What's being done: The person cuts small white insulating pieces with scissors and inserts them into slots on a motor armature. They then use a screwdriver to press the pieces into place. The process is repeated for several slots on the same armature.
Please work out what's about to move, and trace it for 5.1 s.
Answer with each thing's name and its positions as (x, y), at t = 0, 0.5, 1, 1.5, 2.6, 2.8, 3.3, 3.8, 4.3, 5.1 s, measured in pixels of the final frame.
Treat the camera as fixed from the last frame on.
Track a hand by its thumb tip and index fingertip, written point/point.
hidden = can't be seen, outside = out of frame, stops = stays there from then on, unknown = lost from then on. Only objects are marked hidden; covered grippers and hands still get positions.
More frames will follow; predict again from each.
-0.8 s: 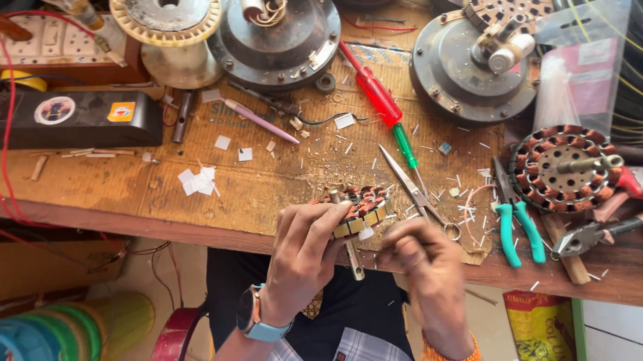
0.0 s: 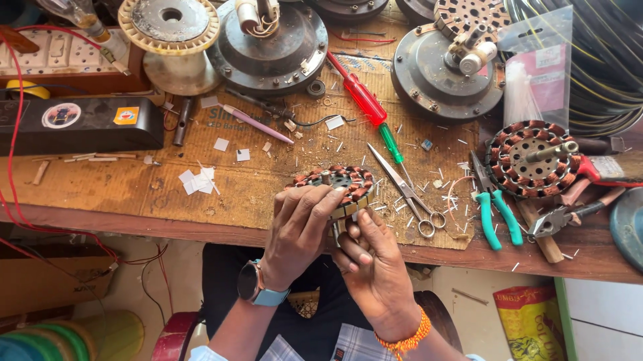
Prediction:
copper-wound motor armature with steel shaft: (332, 191) (291, 160) (293, 168) stops
steel scissors: (406, 191) (406, 191) (406, 191) (408, 194) (461, 249) (446, 240) (452, 241) (366, 294) (361, 292) (367, 294)
small white insulating piece: (356, 216) (388, 248) (376, 231) (357, 205) (366, 263) (369, 264) (379, 268) (343, 249) (336, 247) (344, 250)
left hand: (334, 216)/(338, 188) (286, 176)/(273, 156) (292, 210)/(273, 175) (344, 232)/(340, 226) (356, 266)/(362, 265) (358, 279)/(369, 268) (373, 270)/(377, 261) (337, 248)/(336, 239) (330, 244)/(330, 236) (340, 248)/(339, 239)
right hand: (368, 216)/(359, 216) (399, 254)/(391, 255) (385, 237)/(383, 234) (424, 223)/(430, 210) (405, 284)/(404, 266) (385, 273)/(391, 258) (387, 276)/(392, 259) outside/(342, 316) outside/(343, 315) outside/(347, 314)

